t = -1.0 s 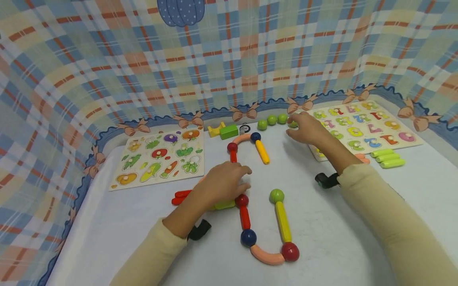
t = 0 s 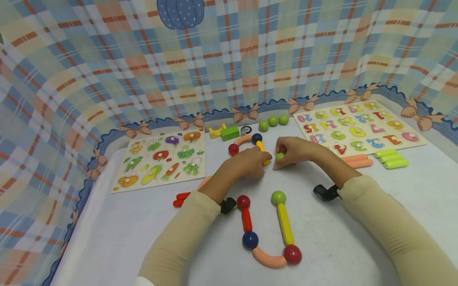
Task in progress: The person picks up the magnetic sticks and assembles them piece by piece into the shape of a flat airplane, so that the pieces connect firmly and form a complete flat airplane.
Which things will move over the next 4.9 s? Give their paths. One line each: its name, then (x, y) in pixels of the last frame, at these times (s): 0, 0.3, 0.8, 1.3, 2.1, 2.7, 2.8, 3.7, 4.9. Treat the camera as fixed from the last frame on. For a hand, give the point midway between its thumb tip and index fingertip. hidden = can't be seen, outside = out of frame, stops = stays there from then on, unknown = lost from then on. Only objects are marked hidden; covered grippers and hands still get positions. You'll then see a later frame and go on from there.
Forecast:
green magnetic ball: (280, 157) (271, 166) (267, 169) (268, 168) (268, 168) (268, 168) (268, 168) (265, 163) (265, 164)
short red magnetic stick: (183, 195) (183, 195) (183, 195) (183, 195) (187, 195) (248, 164) (250, 166) stops
left hand: (268, 166) (267, 166) (252, 166) (214, 174) (189, 197) (248, 165) (250, 167) (244, 173) (188, 206)
right hand: (277, 159) (272, 163) (268, 162) (267, 166) (266, 166) (266, 168) (265, 168) (262, 164) (276, 198)

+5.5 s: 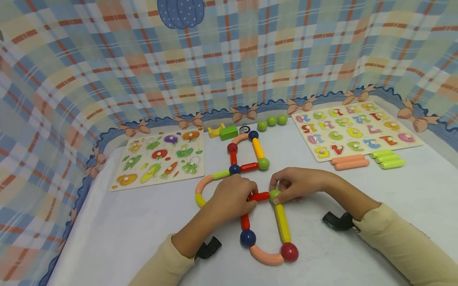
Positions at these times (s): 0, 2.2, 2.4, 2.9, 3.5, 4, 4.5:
long peach magnetic stick: (348, 159) (344, 160) (336, 163) (289, 165) (285, 163) stops
long peach magnetic stick: (352, 164) (352, 164) (352, 164) (352, 164) (347, 168) (343, 170) (294, 187)
right hand: (274, 197) (336, 161) (324, 164) (281, 165) (308, 164) (334, 174) (291, 188)

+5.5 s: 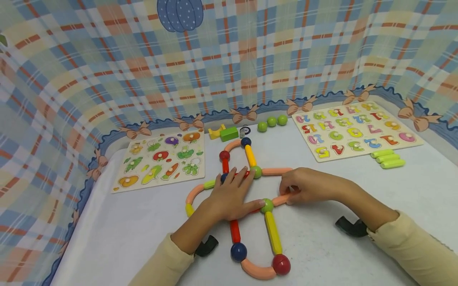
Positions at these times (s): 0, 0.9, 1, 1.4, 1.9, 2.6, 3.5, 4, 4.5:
green magnetic ball: (262, 127) (262, 127) (262, 127) (262, 127) (262, 127) (262, 127) (293, 175) (294, 181) (296, 181)
right hand: (284, 200) (295, 195) (295, 192) (289, 181) (288, 188) (266, 134) (284, 180) (284, 183) (287, 184)

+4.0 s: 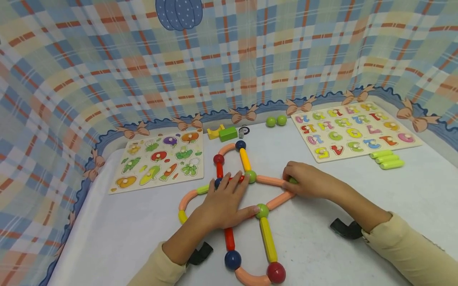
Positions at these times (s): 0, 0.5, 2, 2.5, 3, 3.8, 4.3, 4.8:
short lime magnetic stick: (381, 154) (381, 154) (381, 154) (363, 153) (348, 152) (305, 173) stops

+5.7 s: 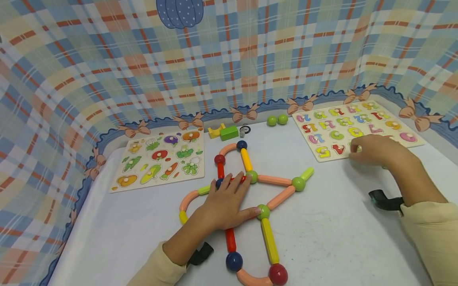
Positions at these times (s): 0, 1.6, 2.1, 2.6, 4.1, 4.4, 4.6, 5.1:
green magnetic ball: (272, 121) (272, 121) (272, 121) (270, 122) (317, 166) stops
right hand: (349, 159) (312, 177) (296, 140) (268, 126) (311, 174) (312, 174) (312, 172) (294, 128)

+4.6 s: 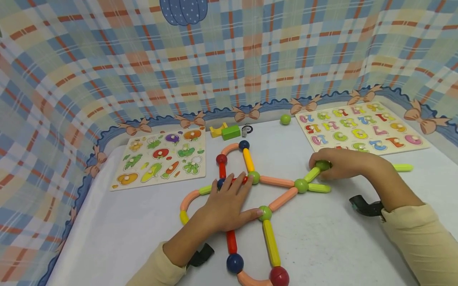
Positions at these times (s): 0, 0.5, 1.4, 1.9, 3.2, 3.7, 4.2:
green magnetic ball: (286, 119) (286, 119) (306, 156) (332, 187) (339, 189) stops
short lime magnetic stick: (401, 168) (401, 168) (401, 168) (401, 168) hidden (373, 167) (336, 175)
right hand: (315, 173) (298, 128) (298, 161) (324, 195) (367, 170) (372, 172) (337, 177)

